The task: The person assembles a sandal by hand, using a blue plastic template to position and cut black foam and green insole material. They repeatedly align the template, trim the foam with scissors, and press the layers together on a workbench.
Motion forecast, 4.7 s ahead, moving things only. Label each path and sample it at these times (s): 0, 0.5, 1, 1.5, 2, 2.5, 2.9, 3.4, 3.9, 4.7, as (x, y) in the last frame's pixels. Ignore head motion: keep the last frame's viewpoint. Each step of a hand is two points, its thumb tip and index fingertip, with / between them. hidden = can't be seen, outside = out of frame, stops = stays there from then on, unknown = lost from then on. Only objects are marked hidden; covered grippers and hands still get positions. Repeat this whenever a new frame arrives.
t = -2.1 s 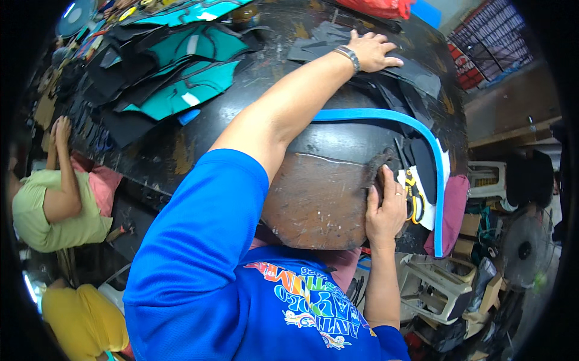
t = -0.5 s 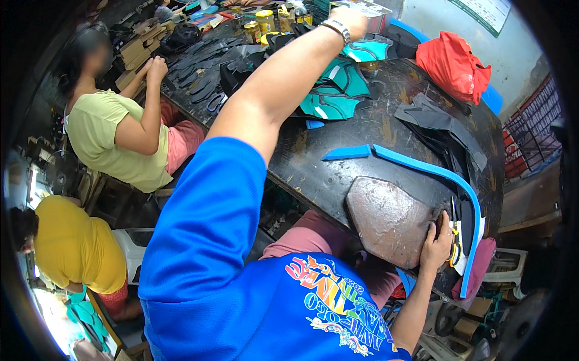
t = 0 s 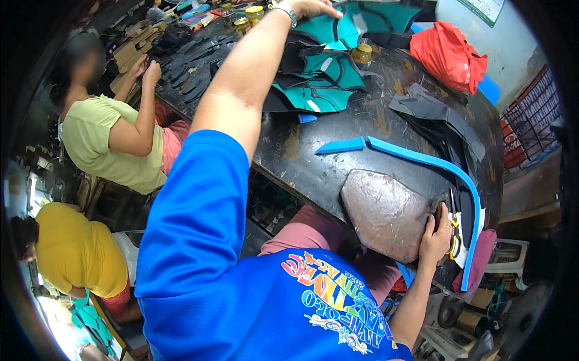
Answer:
green and black shoe upper: (337, 29) (447, 187) (415, 202) (418, 177) (362, 196) stops
long blue foam strip: (460, 173) (460, 173) (460, 173) (460, 173) (460, 173) (428, 145) (406, 279) (388, 287) (386, 287) (401, 272)
yellow-handled scissors: (454, 230) (454, 230) (454, 230) (454, 230) (454, 230) (454, 230) (454, 230) (454, 230) (452, 229) (431, 245)
left hand: (338, 14)/(333, 13) (425, 175)/(431, 152) (400, 182)/(412, 179) (385, 186)/(399, 181) (374, 162)/(386, 159) (380, 230)/(395, 221) (415, 232)/(429, 227) (412, 211)/(419, 216) (415, 230)/(421, 230) (412, 216)/(418, 212)
right hand: (432, 217)/(445, 203) (447, 211)/(455, 193) (427, 215)/(423, 202) (436, 259)/(434, 238) (433, 199)/(436, 188) (441, 161)/(441, 149) (409, 277)/(404, 266) (430, 260)/(437, 248) (456, 241)/(460, 236) (433, 268)/(425, 256)

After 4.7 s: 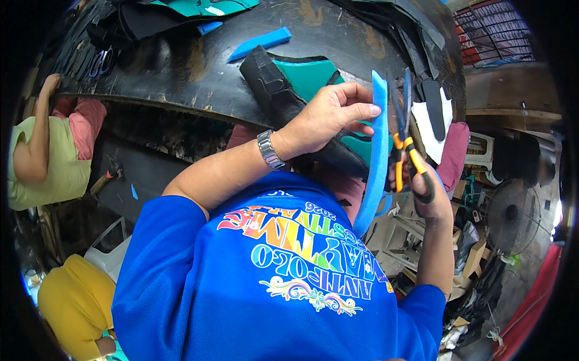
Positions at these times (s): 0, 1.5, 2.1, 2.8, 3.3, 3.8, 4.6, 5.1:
green and black shoe upper: (299, 92) (299, 92) (299, 92) (299, 92) (348, 116) (365, 125) (328, 115) (324, 120)
long blue foam strip: (375, 180) (366, 193) (452, 223) (369, 211) (420, 209) (416, 191) (396, 118) (395, 119)
yellow-handled scissors: (404, 143) (423, 119) (419, 129) stops
small blue foam offcut: hidden (352, 83) (353, 77) (209, 30) (209, 30) (209, 30) hidden hidden
left hand: (376, 110)/(382, 104) (367, 111)/(367, 97) (348, 67)/(344, 58) (240, 6)/outside (327, 123)/(338, 112) (351, 132)/(361, 101) (300, 128)/(300, 56) (299, 127)/(307, 65)
right hand: (415, 173)/(399, 155) (429, 122)/(437, 110) (546, 165)/(550, 161) (343, 151)/(341, 134) (433, 126)/(432, 120) unknown

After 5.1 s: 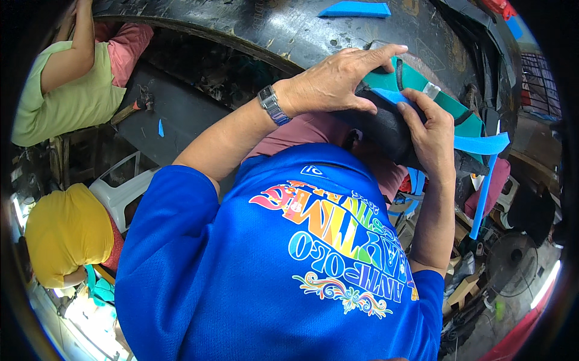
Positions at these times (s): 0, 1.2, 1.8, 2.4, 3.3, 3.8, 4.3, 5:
green and black shoe upper: (398, 110) (424, 126) (414, 123) (410, 120) (426, 96) (423, 99) (431, 99) (421, 99)
long blue foam strip: (484, 144) (495, 149) (494, 124) (487, 146) (474, 177) (477, 177) (478, 167) (483, 159)
left hand: (373, 108)/(408, 52) (397, 103)/(397, 97) (396, 107)/(406, 104) (405, 107)/(413, 100) (421, 109)/(417, 103) (399, 118)/(404, 94) (413, 101)/(413, 99) (399, 95)/(407, 93)
right hand: (401, 105)/(403, 94) (517, 179)/(523, 139) (440, 128)/(440, 114) (426, 136)/(430, 127) (390, 131)/(416, 113) (435, 118)/(433, 104) (430, 125)/(432, 114) (430, 131)/(424, 108)

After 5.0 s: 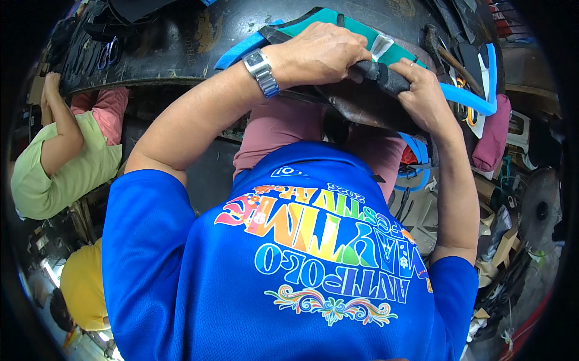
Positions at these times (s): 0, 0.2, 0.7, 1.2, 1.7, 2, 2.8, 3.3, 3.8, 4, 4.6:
green and black shoe upper: (380, 61) (379, 60) (381, 56) (381, 54) (383, 57) (383, 58) (388, 58) (388, 58) (390, 52) (390, 49) (378, 51)
long blue foam strip: (470, 101) (473, 102) (476, 101) (480, 98) (477, 95) (478, 97) (471, 104) (473, 104) (479, 92) (484, 93) (476, 113)
left hand: (351, 67)/(360, 62) (350, 62)/(354, 61) (360, 66)/(356, 47) (356, 65)/(351, 51) (360, 70)/(355, 52) (359, 69)/(353, 52) (351, 66)/(370, 53) (355, 65)/(360, 49) (347, 62)/(353, 42) (341, 66)/(351, 38) (336, 64)/(342, 50)
right hand: (402, 92)/(386, 70) (392, 82)/(382, 68) (385, 77)/(384, 64) (380, 76)/(387, 63) (379, 79)/(389, 70) (377, 76)/(388, 70) (378, 89)/(376, 73) (372, 82)/(371, 71) (363, 79)/(361, 67) (363, 76)/(360, 64) (361, 79)/(350, 65)

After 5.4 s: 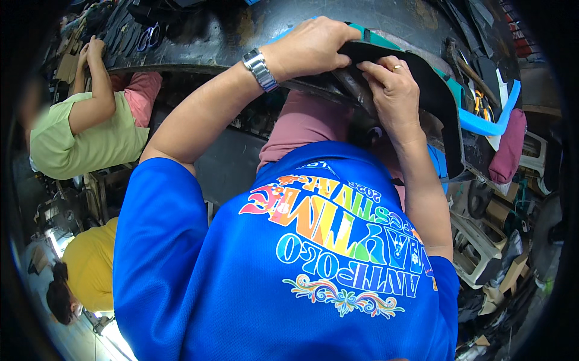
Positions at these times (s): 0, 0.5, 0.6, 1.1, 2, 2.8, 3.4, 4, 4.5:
green and black shoe upper: (394, 51) (395, 53) (397, 54) (413, 73) (374, 64) (392, 55) (389, 53) (423, 77) (425, 73)
long blue foam strip: (487, 127) (488, 127) (489, 127) (499, 128) (498, 124) (498, 65) (494, 53) stops
left hand: (350, 61)/(355, 41) (352, 64)/(357, 51) (354, 65)/(356, 48) (352, 57)/(345, 41) (335, 63)/(349, 58) (374, 71)/(367, 46) (365, 57)/(356, 45) (373, 53)/(349, 41) (364, 41)/(350, 32)
right hand: (367, 73)/(362, 65) (373, 78)/(366, 67) (373, 80)/(365, 67) (360, 83)/(360, 64) (379, 85)/(360, 68) (389, 68)/(384, 51) (384, 63)/(382, 47) (373, 71)/(374, 48) (378, 74)/(375, 57)

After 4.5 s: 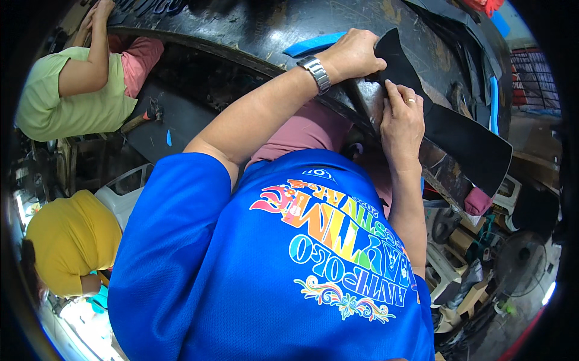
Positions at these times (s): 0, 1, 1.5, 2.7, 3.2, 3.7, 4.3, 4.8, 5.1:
green and black shoe upper: (430, 108) (429, 111) (427, 103) (410, 89) (400, 100) (430, 98) (415, 87) (399, 64) (396, 64)
long blue foam strip: (494, 106) (494, 110) (495, 97) (497, 86) (500, 126) (497, 104) (486, 103) (479, 101) (480, 97)
left hand: (383, 66)/(371, 53) (378, 73)/(368, 56) (357, 66)/(356, 30) (355, 82)/(375, 70) (374, 84)/(380, 73) (370, 102)/(376, 85) (403, 107)/(408, 105) (395, 97)/(399, 92) (392, 90)/(398, 91)
right hand: (388, 99)/(389, 83) (376, 103)/(383, 82) (376, 104)/(380, 85) (418, 109)/(413, 78) (425, 115)/(428, 81) (386, 115)/(395, 96) (430, 119)/(443, 114) (411, 97)/(412, 79) (415, 93)/(414, 76)

